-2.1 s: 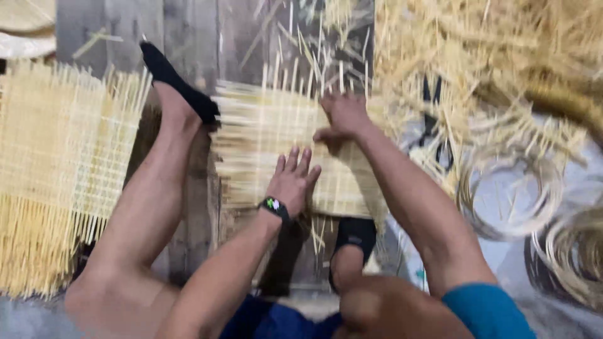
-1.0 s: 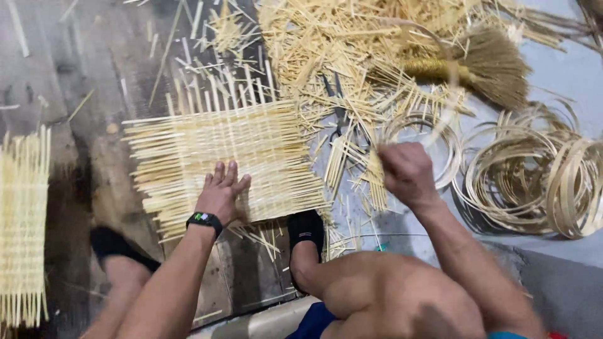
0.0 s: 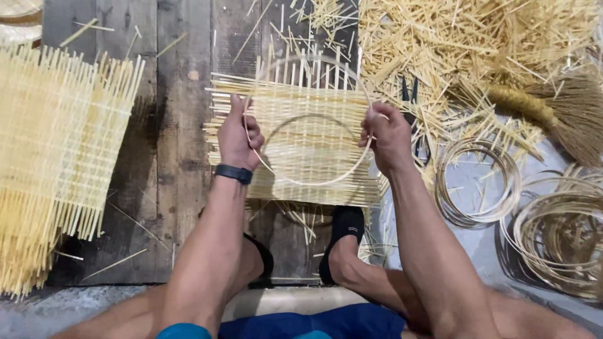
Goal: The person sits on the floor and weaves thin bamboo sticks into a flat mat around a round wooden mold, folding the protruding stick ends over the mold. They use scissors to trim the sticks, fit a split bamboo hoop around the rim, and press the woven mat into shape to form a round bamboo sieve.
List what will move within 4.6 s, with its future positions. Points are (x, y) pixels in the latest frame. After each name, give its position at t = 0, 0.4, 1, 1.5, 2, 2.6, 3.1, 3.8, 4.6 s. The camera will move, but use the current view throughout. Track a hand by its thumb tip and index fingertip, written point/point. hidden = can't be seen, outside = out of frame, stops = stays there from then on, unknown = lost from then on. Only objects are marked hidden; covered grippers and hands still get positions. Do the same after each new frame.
woven bamboo mat: (301, 143) (301, 143) (301, 143) (301, 143) (305, 137) (311, 129) (307, 140) (302, 137) (297, 144)
thin bamboo hoop: (308, 121) (307, 140) (307, 144) (306, 142) (309, 142) (312, 135) (309, 145) (304, 137) (301, 144)
left hand: (236, 99)/(248, 108) (257, 139)/(252, 133) (258, 146)/(256, 134) (259, 136)/(255, 131) (302, 104)/(300, 95) (305, 93)/(302, 93) (302, 88)/(299, 92) (299, 83)/(291, 95) (259, 94)/(258, 105)
right hand: (372, 111)/(366, 114) (355, 142)/(358, 125) (356, 138)/(360, 137) (355, 137)/(358, 137) (288, 186)/(297, 147) (281, 190)/(283, 156) (302, 138)/(301, 115) (335, 88)/(342, 98) (265, 85)/(279, 91)

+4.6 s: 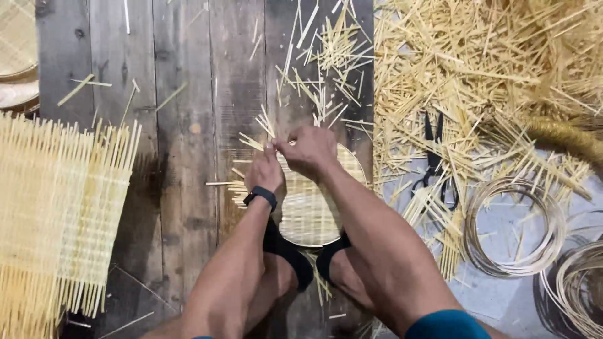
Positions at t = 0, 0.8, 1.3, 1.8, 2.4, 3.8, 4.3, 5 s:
woven bamboo mat: (311, 193) (326, 169) (318, 163) (320, 162) (325, 181) (338, 186) (331, 186) (332, 188)
thin bamboo hoop: (316, 193) (336, 185) (330, 171) (332, 171) (332, 180) (349, 189) (346, 192) (347, 197)
round wooden mold: hidden (336, 182) (329, 169) (331, 169) (333, 179) (348, 189) (346, 191) (348, 197)
black scissors: (433, 160) (433, 160) (433, 160) (435, 163) (424, 224) (401, 179) (414, 180) (389, 165)
bunch of bamboo offcuts: (422, 202) (418, 214) (523, 134) hidden hidden hidden hidden hidden
left hand: (271, 141)/(271, 148) (325, 232)/(334, 226) (354, 190)/(327, 142) (359, 179)/(334, 139) (327, 147)/(308, 138) (368, 215)/(348, 166) (354, 216)/(354, 168) (341, 210)/(359, 169)
right hand: (276, 137)/(292, 139) (426, 222)/(434, 220) (534, 134)/(522, 132) (423, 191)/(446, 180) (413, 242)/(427, 243) (413, 198)/(429, 195) (424, 195)/(434, 192) (407, 180)/(422, 171)

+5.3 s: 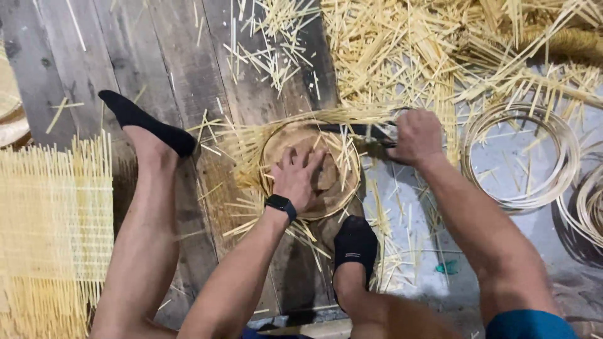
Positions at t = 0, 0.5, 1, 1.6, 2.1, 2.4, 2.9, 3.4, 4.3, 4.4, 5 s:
woven bamboo mat: (303, 167) (299, 159) (301, 165) (296, 174) (297, 171) (299, 173) (297, 170) (300, 175) (297, 175) (298, 179) (317, 168)
thin bamboo hoop: (310, 169) (301, 159) (304, 167) (296, 174) (297, 171) (299, 173) (297, 170) (300, 175) (297, 175) (298, 179) (317, 168)
round wooden mold: (310, 169) (302, 160) (304, 168) (297, 174) (298, 171) (299, 173) (297, 171) (301, 175) (299, 176) (299, 180) (318, 172)
black scissors: (366, 131) (348, 122) (344, 127) (354, 136) (367, 137) (333, 132) (331, 125) (351, 138) (389, 131) (407, 131) (414, 120)
left hand: (314, 188)/(324, 147) (327, 181)/(315, 150) (317, 196)/(322, 172) (312, 202)/(320, 188) (306, 190)/(289, 143) (306, 190)/(300, 146) (325, 187)/(302, 150) (312, 200)/(318, 163) (308, 210)/(323, 180) (310, 207)/(319, 171) (318, 118)/(309, 118)
right hand: (388, 143)/(404, 133) (368, 139)/(388, 121) (373, 133)/(387, 134) (380, 143)/(391, 138) (381, 146)/(389, 140) (368, 145)/(382, 130) (363, 147)/(370, 129) (390, 136)/(399, 139) (389, 139)/(398, 132) (402, 136)/(416, 130) (351, 148)/(356, 141)

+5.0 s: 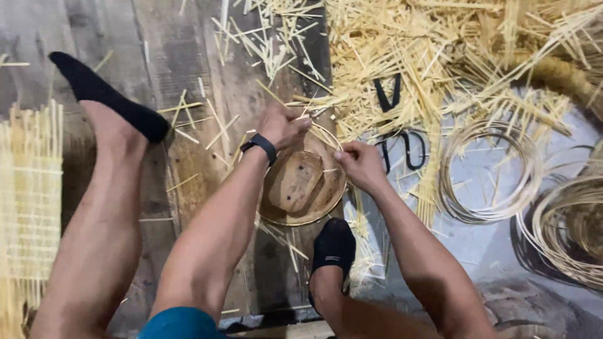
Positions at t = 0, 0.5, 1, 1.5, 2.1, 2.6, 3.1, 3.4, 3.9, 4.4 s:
woven bamboo mat: (300, 175) (301, 179) (301, 183) (302, 176) (312, 193) (262, 170) (175, 41) hidden hidden hidden
thin bamboo hoop: (300, 175) (301, 179) (301, 183) (302, 176) (312, 193) (262, 170) (175, 41) hidden hidden hidden
round wooden mold: (300, 179) (301, 180) (301, 184) (302, 175) (319, 182) (333, 209) (362, 208) (315, 201) (267, 169) (265, 193)
woven bamboo mat: (26, 207) (26, 207) (26, 207) (26, 207) (26, 207) (26, 207) (26, 207) (26, 207) outside (158, 108)
left hand: (306, 122)/(295, 120) (278, 131)/(270, 132) (256, 162)/(251, 158) (274, 208)/(279, 208) (300, 220)/(283, 182) (206, 165)/(216, 163) (193, 128)/(210, 121) (275, 171)/(270, 167) (69, 198)/(1, 182) (170, 196)/(169, 182)
right hand: (337, 158)/(342, 150) (342, 177)/(345, 175) (349, 189)/(350, 196) (341, 201)/(334, 199) (321, 195)/(333, 180) (365, 205)/(348, 177) (396, 222)/(383, 182) (349, 201)/(327, 182) (317, 197)/(311, 201) (355, 169)/(323, 172)

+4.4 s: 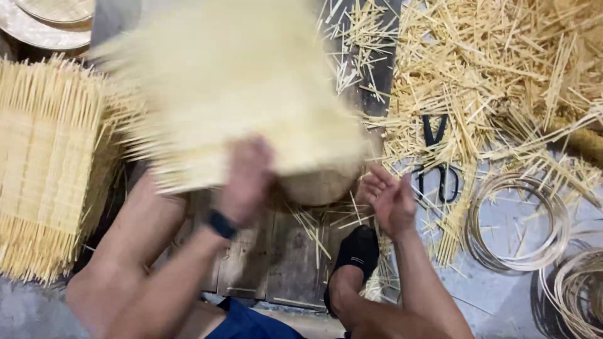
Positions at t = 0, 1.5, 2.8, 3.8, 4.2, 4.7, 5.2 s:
woven bamboo mat: (240, 94) (309, 149) (316, 156) stops
thin bamboo hoop: hidden (525, 224) (369, 153) (326, 153) (322, 159) stops
left hand: (246, 160)/(253, 147) (312, 197)/(332, 173) (300, 123)/(309, 136) (278, 148)/(275, 145) (277, 156)/(274, 150) stops
right hand: (403, 173)/(373, 172) (452, 194)/(470, 193) (443, 136)/(445, 98) (372, 157)/(377, 143) (372, 159)/(378, 155) stops

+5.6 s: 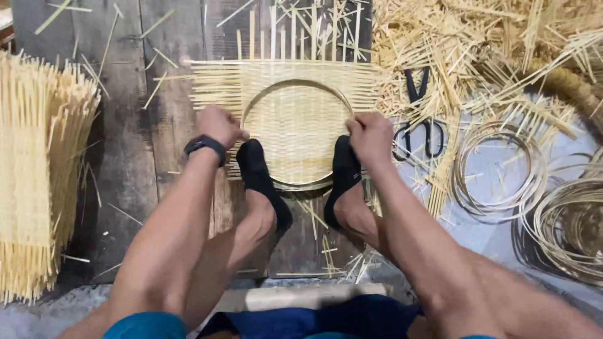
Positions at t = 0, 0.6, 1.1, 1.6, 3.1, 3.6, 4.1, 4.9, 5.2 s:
round wooden mold: hidden hidden hidden hidden (332, 97) (338, 83) (341, 99) (335, 101) (331, 106)
black scissors: (418, 113) (418, 113) (418, 113) (418, 113) (418, 111) (410, 124) (391, 118) (396, 99) (385, 98)
woven bamboo mat: (292, 124) (310, 103) (300, 114) (303, 117) (331, 91) (338, 87) (342, 101) (336, 100) (331, 105)
thin bamboo hoop: (298, 134) (318, 108) (302, 118) (305, 118) (333, 98) (337, 82) (342, 100) (336, 99) (331, 105)
left hand: (250, 116)/(243, 109) (298, 61)/(299, 60) (294, 52)/(289, 63) (296, 47)/(289, 60) (328, 135)/(343, 111) (359, 122)/(348, 64) (366, 124)/(346, 69) (339, 125)/(346, 82) (329, 125)/(344, 86)
right hand: (344, 121)/(352, 112) (278, 162)/(276, 139) (308, 60)/(308, 57) (334, 57)/(335, 77) (409, 139)/(433, 127) (409, 160)/(408, 155) (404, 142)/(429, 128) (410, 118)/(420, 109) (412, 104)/(417, 103)

